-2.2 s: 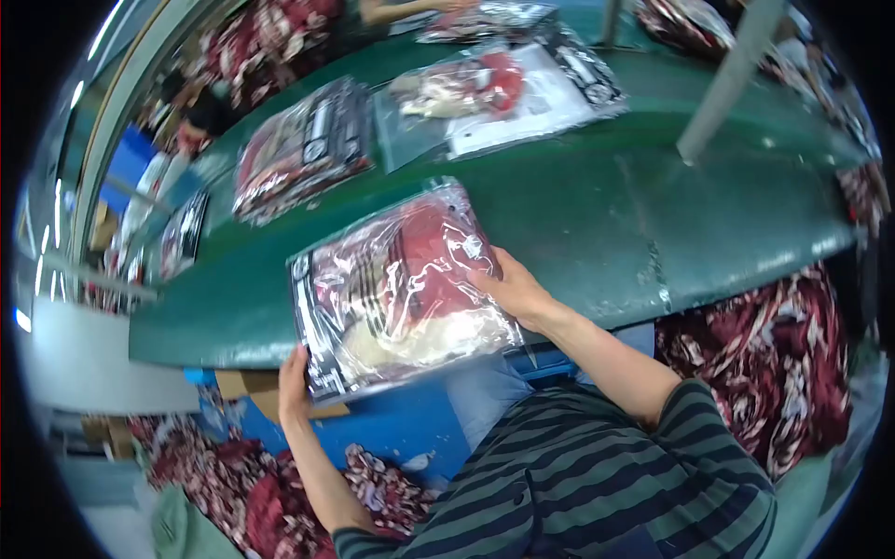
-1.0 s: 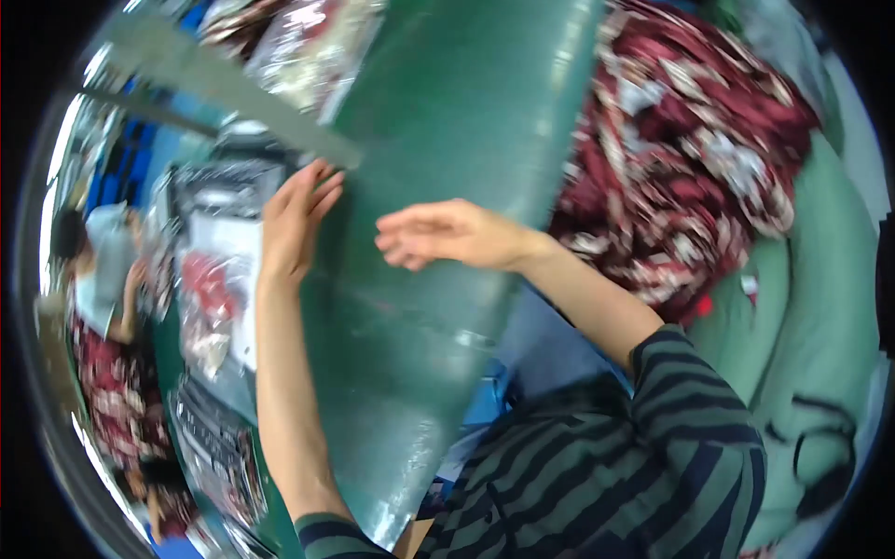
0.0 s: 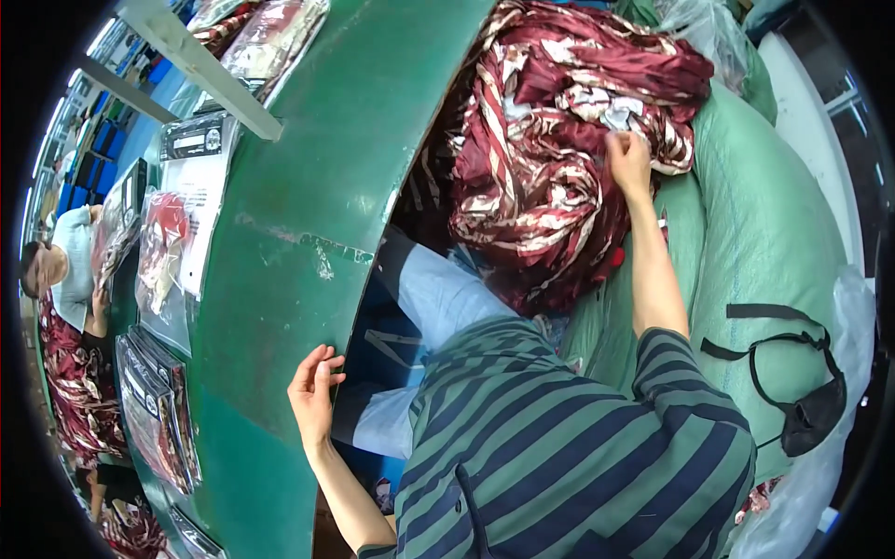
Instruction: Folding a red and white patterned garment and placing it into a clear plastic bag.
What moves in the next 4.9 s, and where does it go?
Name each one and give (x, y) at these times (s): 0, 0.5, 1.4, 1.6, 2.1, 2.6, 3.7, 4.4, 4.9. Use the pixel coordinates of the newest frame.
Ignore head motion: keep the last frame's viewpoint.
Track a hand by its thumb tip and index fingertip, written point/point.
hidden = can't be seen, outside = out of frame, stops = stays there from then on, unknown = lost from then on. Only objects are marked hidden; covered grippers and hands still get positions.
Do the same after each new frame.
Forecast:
red and white striped garment: (587, 140) (628, 109) (317, 257) (259, 329) outside outside (303, 535) (244, 489) (263, 423)
left hand: (321, 361)/(322, 345) (344, 355)/(327, 333) (132, 352)/(131, 314) (121, 444)/(107, 409) outside unknown
right hand: (609, 136)/(614, 138) (625, 25)/(615, 10) (510, 208)/(555, 150) (482, 146)/(485, 110) (149, 424)/(136, 423) outside (202, 390)/(195, 393) unknown

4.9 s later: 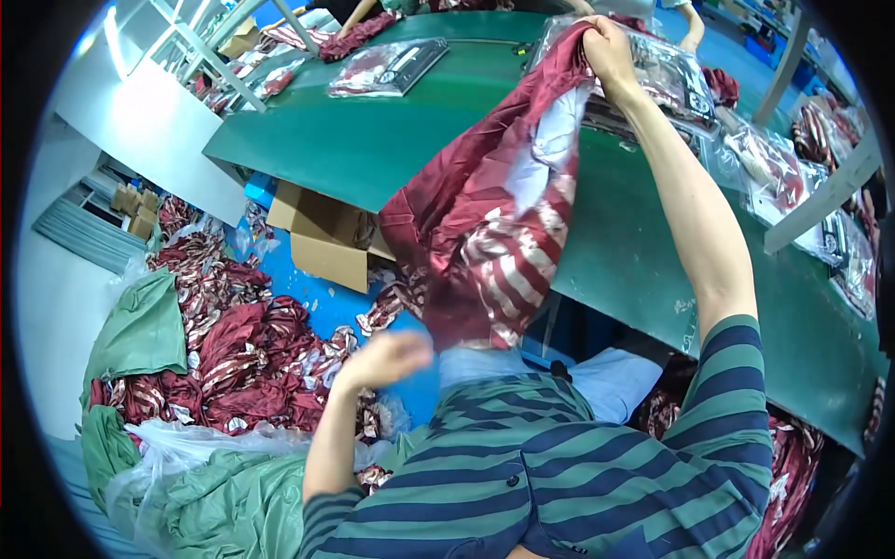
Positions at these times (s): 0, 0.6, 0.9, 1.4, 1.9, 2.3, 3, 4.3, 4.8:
red and white striped garment: (489, 217) (510, 212) (496, 207) (494, 208) (497, 208) (497, 210) (567, 261) (571, 273) (563, 292)
left hand: (428, 359)/(426, 340) (508, 139)/(505, 136) (454, 119)/(468, 113) (470, 125)/(471, 135) (460, 97)/(468, 113) (469, 103)/(490, 120) (590, 273)/(605, 242) (474, 257)/(469, 253) (472, 253)/(459, 247)
right hand: (586, 31)/(574, 27) (579, 43)/(572, 41) (572, 51)/(559, 47) (568, 82)/(551, 78) (555, 78)/(560, 90) (563, 83)/(580, 108) (691, 174)/(690, 169) (733, 100)/(735, 98) (675, 167)/(674, 181)

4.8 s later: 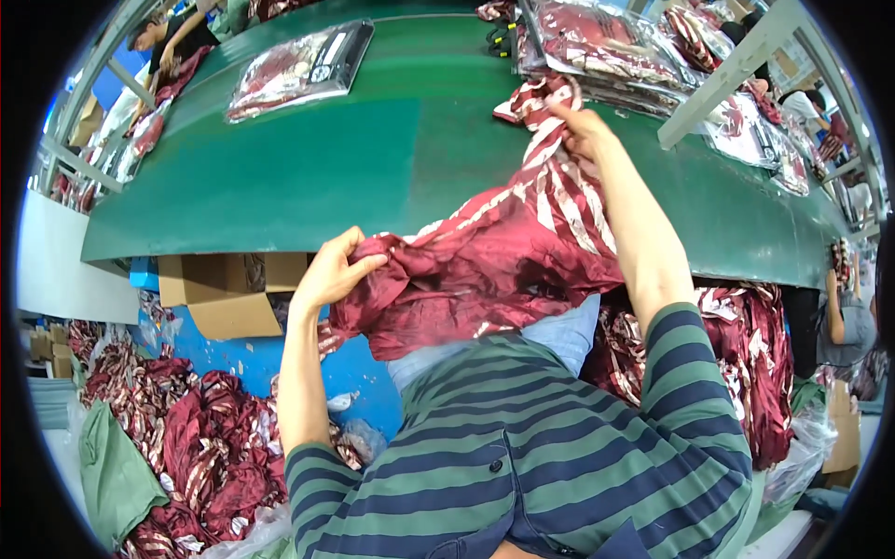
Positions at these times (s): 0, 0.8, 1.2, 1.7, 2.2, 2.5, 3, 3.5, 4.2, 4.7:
red and white striped garment: (482, 266) (434, 272) (393, 239) (417, 230) (414, 221) (398, 221) (299, 218) (284, 219) (346, 199) (414, 202)
left hand: (378, 262)/(362, 262) (207, 293)/(210, 285) (97, 302)/(105, 299) (120, 227)/(117, 217) (156, 233)/(155, 230) (155, 238)/(157, 239) (168, 203)/(162, 188) (153, 229)/(161, 243) (324, 136)/(328, 129) (272, 159)/(272, 151)
right hand: (555, 107)/(557, 121) (728, 58)/(723, 40) (685, 24)/(676, 5) outside (499, 22)/(505, 9) (525, 68)/(520, 51) (605, 109)/(602, 90) (350, 157)/(332, 145) (402, 69)/(388, 65) (532, 91)/(527, 81)

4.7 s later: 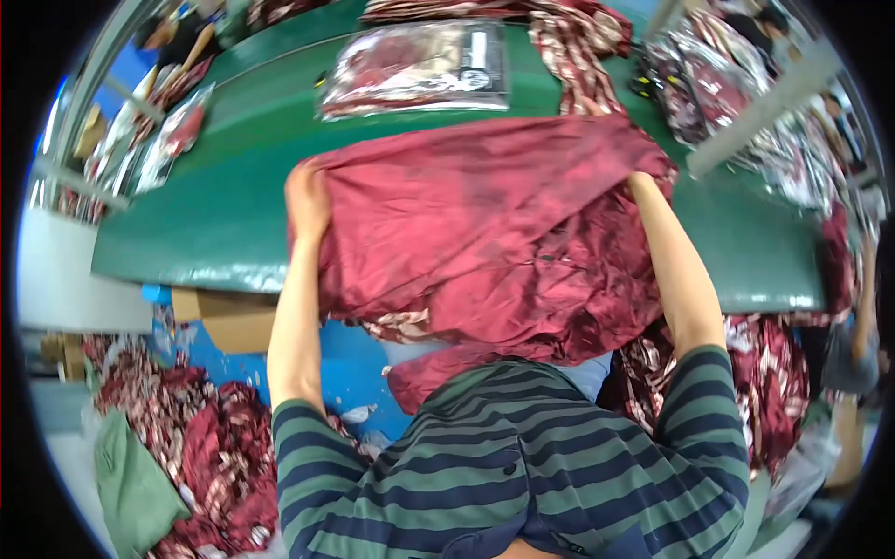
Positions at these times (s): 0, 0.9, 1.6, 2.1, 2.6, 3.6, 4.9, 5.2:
red and white striped garment: (489, 238) (482, 225) (436, 231) (428, 235) (432, 228) (390, 218) (388, 250) (373, 259)
left hand: (321, 176)/(320, 166) (262, 189)/(262, 178) (288, 208)/(279, 189) (289, 199)/(279, 177) (307, 215)/(301, 183) (264, 217)/(290, 201) (241, 204)/(227, 198) (240, 192)/(236, 201)
right hand: (614, 127)/(604, 113) (679, 126)/(674, 129) (629, 136)/(642, 146) (596, 134)/(615, 139) (650, 195)/(664, 202) (470, 19)/(470, 10) (536, 177)/(550, 159) (496, 162)/(533, 152)

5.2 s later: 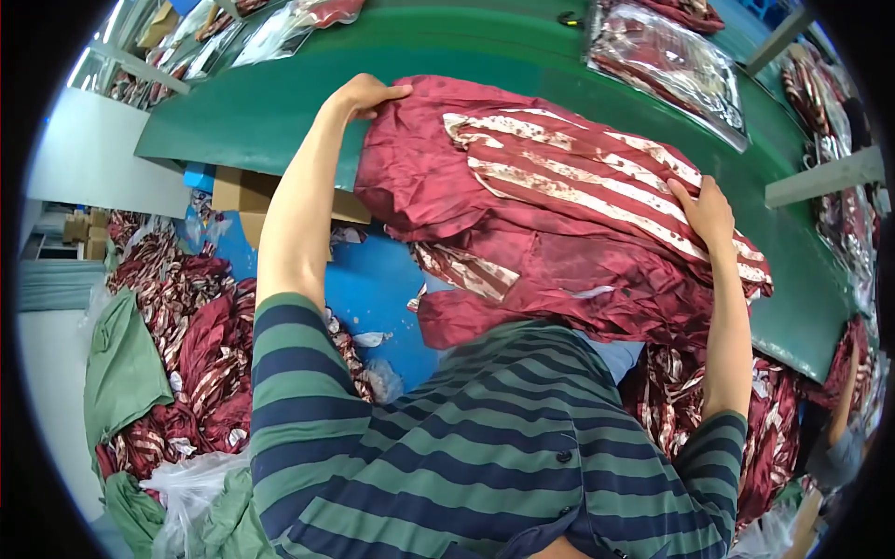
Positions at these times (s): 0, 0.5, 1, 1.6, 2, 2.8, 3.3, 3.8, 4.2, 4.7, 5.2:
red and white striped garment: (538, 217) (564, 182) (563, 180) (569, 188) (554, 233) (549, 240) (539, 266) (548, 268) (555, 263) stops
left hand: (401, 90)/(386, 98) (436, 33)/(434, 39) (417, 60)/(415, 68) (415, 61)/(421, 57) (371, 140)/(366, 150) (372, 102)/(354, 109) (400, 81)/(379, 78) (578, 224)/(599, 189) (592, 199)/(601, 170) (581, 193)/(586, 183) (532, 153)/(546, 147)
right hand: (675, 182)/(701, 187) (698, 133)/(723, 142) (695, 158)/(712, 158) (715, 177)/(712, 160) (718, 258)/(722, 246) (714, 226)/(737, 239) (720, 254)/(740, 261) (667, 300)/(679, 270) (658, 250)/(672, 224) (683, 235)/(692, 223) (717, 278)/(733, 256)

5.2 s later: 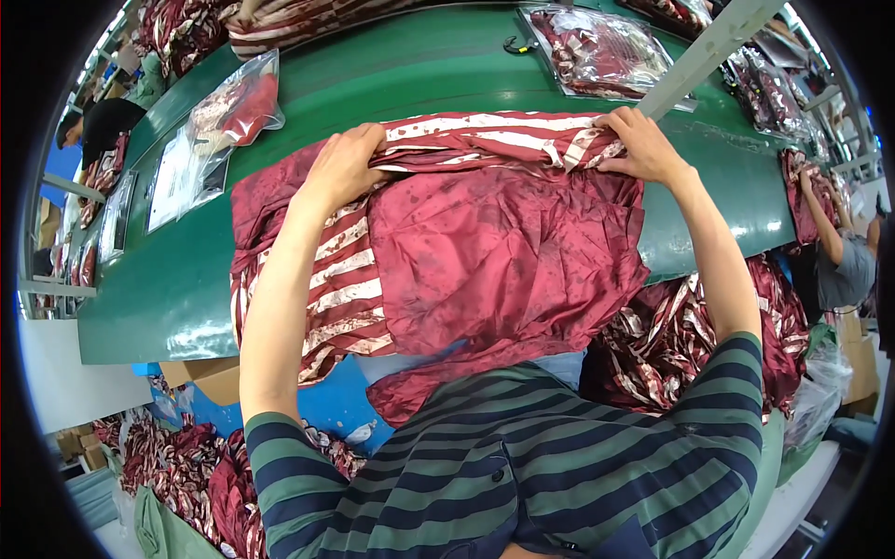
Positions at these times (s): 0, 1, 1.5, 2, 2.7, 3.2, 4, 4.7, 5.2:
red and white striped garment: (447, 238) (373, 253) (393, 243) (353, 278) (398, 253) (403, 268) (415, 259) (431, 259) (435, 260)
left hand: (369, 158)/(377, 146) (211, 262)/(211, 260) (330, 354)/(347, 335) (213, 422)/(217, 414) (319, 331)/(324, 316) (246, 291)/(247, 283) (289, 365)/(287, 346) (252, 273)/(247, 262) (229, 280)/(225, 283)
right hand: (606, 155)/(605, 127) (385, 136)/(359, 116) (261, 243)/(251, 240) (263, 219)/(270, 207) (504, 103)/(459, 98) (685, 119)/(652, 85) (617, 170)/(613, 156) (626, 210)/(633, 187) (624, 207)/(633, 206)

